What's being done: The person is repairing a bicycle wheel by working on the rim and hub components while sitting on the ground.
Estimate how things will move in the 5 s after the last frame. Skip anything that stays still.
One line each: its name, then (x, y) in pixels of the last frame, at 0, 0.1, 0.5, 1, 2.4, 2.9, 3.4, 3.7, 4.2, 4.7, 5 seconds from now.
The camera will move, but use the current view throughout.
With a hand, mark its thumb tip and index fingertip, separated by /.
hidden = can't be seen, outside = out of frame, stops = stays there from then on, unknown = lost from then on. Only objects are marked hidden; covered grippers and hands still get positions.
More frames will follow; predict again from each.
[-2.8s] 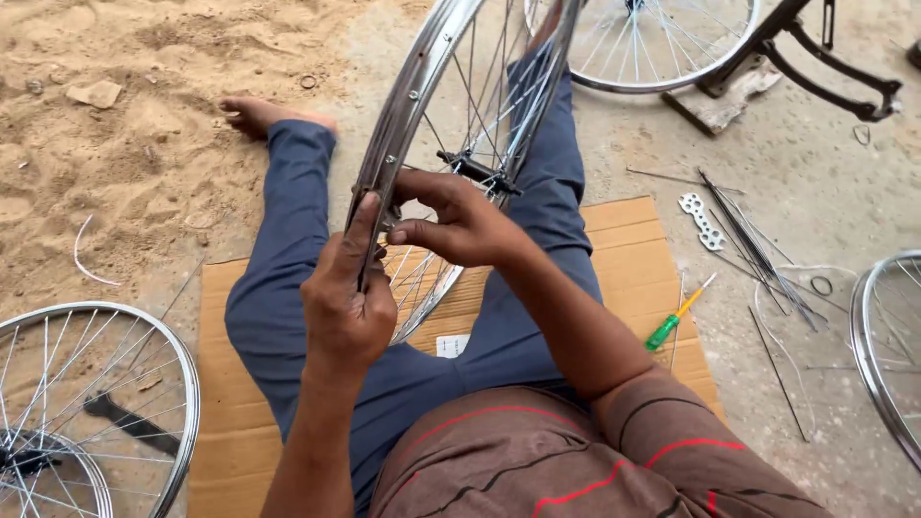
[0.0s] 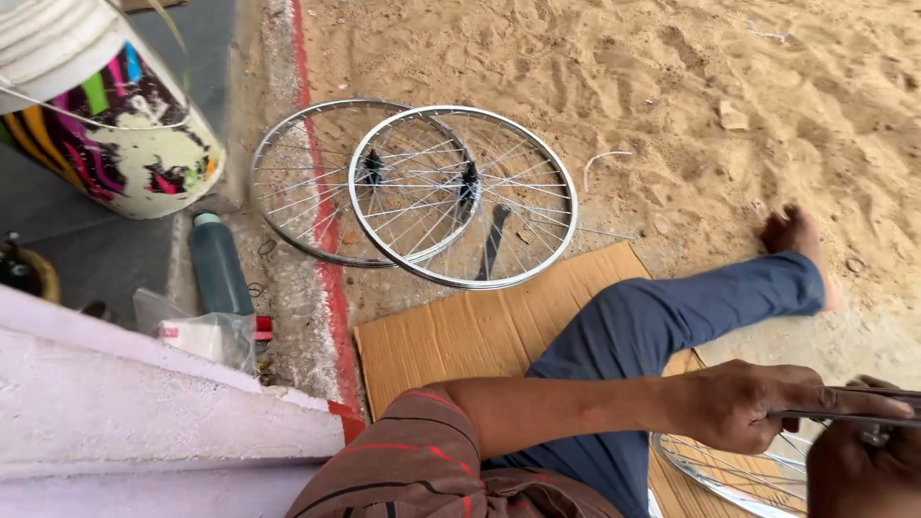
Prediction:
chrome spoked bicycle wheel with black hub: (820, 446) (811, 441) (815, 446) outside outside (806, 414) (770, 360) (775, 440) (781, 403) (826, 413) (824, 419)
round metal spoke key: hidden (865, 419) (871, 417) (793, 413) (753, 391) (686, 351) (645, 326) (630, 317) (651, 288) (660, 304) (668, 317)
left hand: (775, 417)/(858, 402) (772, 410)/(853, 393) (762, 411)/(854, 386) (726, 391)/(832, 389) (746, 390)/(744, 367) unknown

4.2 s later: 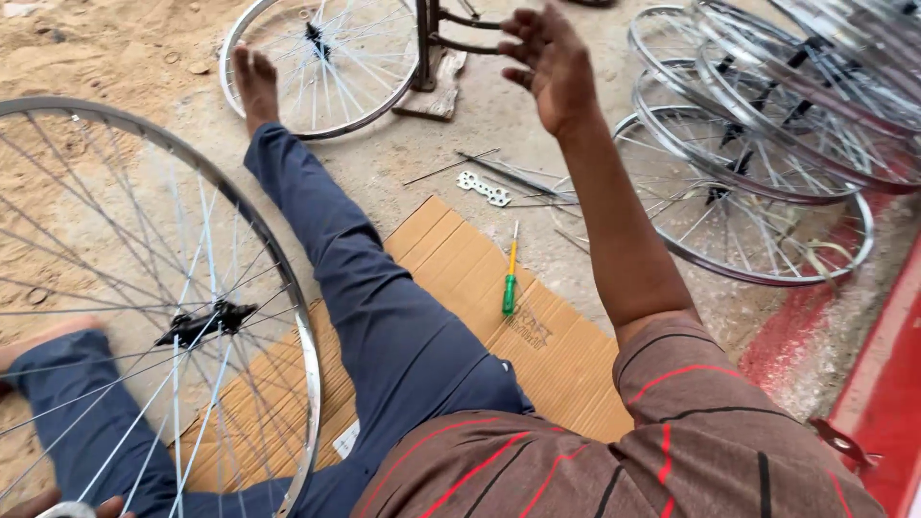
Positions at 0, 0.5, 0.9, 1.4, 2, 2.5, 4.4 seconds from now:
chrome spoked bicycle wheel with black hub: (206, 324) (187, 315) (190, 322) (213, 310) (258, 320) (240, 310) outside
round metal spoke key: (66, 511) (79, 509) (89, 508) (105, 507) (163, 517) (104, 514) hidden
left hand: (130, 216)/(128, 221) (197, 58)/(230, 61) (124, 206)/(176, 197) (48, 510)/(112, 478) outside outside outside
right hand: (553, 4)/(520, 12) (196, 36)/(201, 38) (194, 21)/(198, 38) (238, 205)/(227, 191) outside/(117, 502) (125, 503)/(88, 509) unknown

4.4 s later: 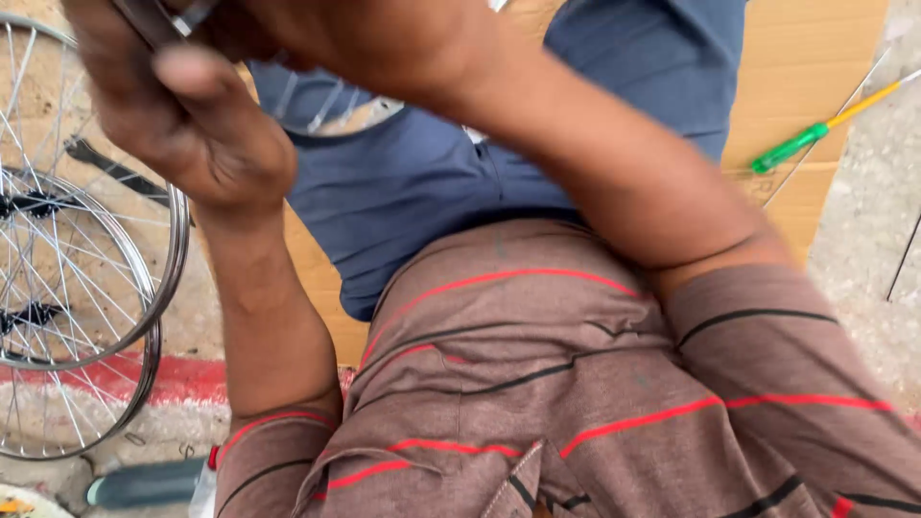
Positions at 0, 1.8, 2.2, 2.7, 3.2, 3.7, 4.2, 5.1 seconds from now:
chrome spoked bicycle wheel with black hub: (302, 86) outside outside outside outside outside outside outside
left hand: (175, 60)/outside (296, 32)/outside (273, 47)/outside (266, 81)/outside (256, 59)/outside (285, 50)/outside (330, 67)/outside (326, 75)/outside

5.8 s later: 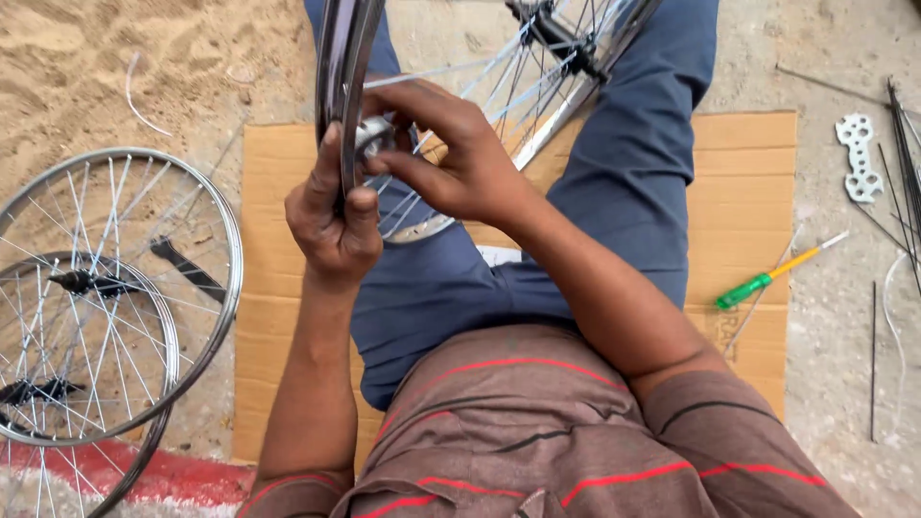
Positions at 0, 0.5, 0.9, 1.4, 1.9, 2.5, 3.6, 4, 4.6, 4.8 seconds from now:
chrome spoked bicycle wheel with black hub: (555, 39) (556, 23) (545, 76) (547, 13) (552, 34) (543, 22) (541, 32) stops
round metal spoke key: (373, 137) (364, 134) (411, 133) (417, 20) (344, 104) (352, 103) (363, 116) (371, 126) stops
left hand: (369, 192)/(331, 126) (361, 182)/(319, 116) (405, 199)/(378, 111) (343, 143)/(297, 73) (343, 149)/(307, 81) (342, 146)/(313, 88) (347, 152)/(318, 95) (355, 164)/(331, 101) (355, 160)/(332, 104) (354, 168)/(332, 108)
right hand: (362, 155)/(349, 86) (353, 138)/(343, 66) (386, 180)/(376, 112) (397, 68)/(413, 41) (362, 82)/(348, 79) (353, 119)/(341, 58) (365, 143)/(354, 88) (374, 154)/(381, 122) (371, 134)/(364, 94) (380, 148)/(375, 112)

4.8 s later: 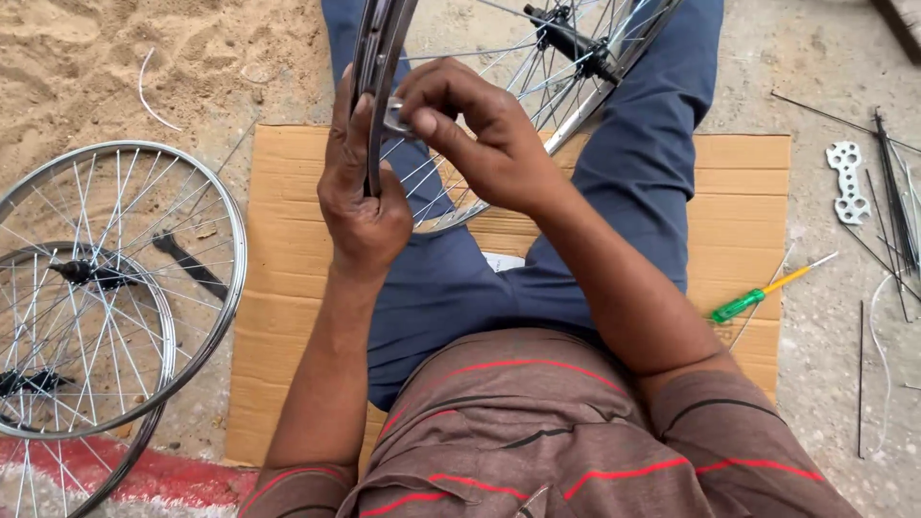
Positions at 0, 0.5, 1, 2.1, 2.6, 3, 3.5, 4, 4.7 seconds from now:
chrome spoked bicycle wheel with black hub: (571, 45) (582, 51) (581, 58) (563, 84) (544, 97) (535, 77) (547, 70) (546, 77) (612, 73)
round metal spoke key: (399, 119) (407, 147) (425, 139) (368, 132) (354, 134) (341, 124) (367, 127) (370, 143) (423, 157)
left hand: (372, 164)/(366, 99) (379, 167)/(375, 118) (415, 170)/(382, 127) (353, 188)/(312, 135) (344, 182)/(309, 129) (341, 181)/(301, 129) (358, 179)/(327, 123) (363, 192)/(332, 134) (399, 204)/(376, 147)
right hand: (412, 139)/(407, 105) (405, 141)/(398, 95) (423, 154)/(442, 124) (375, 154)/(367, 106) (345, 148)/(346, 96) (353, 154)/(345, 94) (368, 136)/(359, 97) (375, 168)/(372, 129) (410, 177)/(405, 120)

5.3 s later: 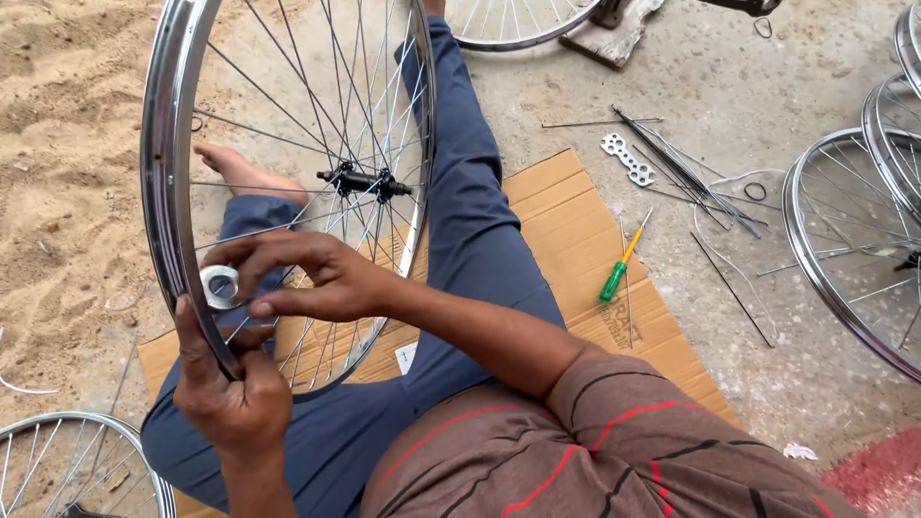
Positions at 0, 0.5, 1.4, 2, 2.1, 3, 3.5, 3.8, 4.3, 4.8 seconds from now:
chrome spoked bicycle wheel with black hub: (363, 181) (357, 175) (308, 200) (259, 192) (253, 212) (278, 211) (271, 200) (273, 203) (313, 189) (350, 168)
round metal spoke key: (220, 286) (216, 290) (174, 283) (273, 225) (256, 223) (233, 262) (254, 260) (242, 268) (218, 293) (203, 280)
left hand: (240, 345)/(181, 303) (240, 349)/(176, 310) (199, 335)/(125, 304) (252, 318)/(191, 283) (241, 322)/(175, 286) (238, 325)/(166, 289) (238, 327)/(170, 291) (230, 329)/(159, 304) (239, 331)/(178, 307) (227, 334)/(161, 311)
right hand: (249, 321)/(226, 282) (233, 313)/(195, 261) (171, 296)/(167, 259) (276, 241)/(271, 204) (261, 247)/(256, 210) (229, 272)/(214, 253) (232, 268)/(223, 239) (230, 283)/(215, 247) (237, 323)/(208, 269) (236, 328)/(201, 271)

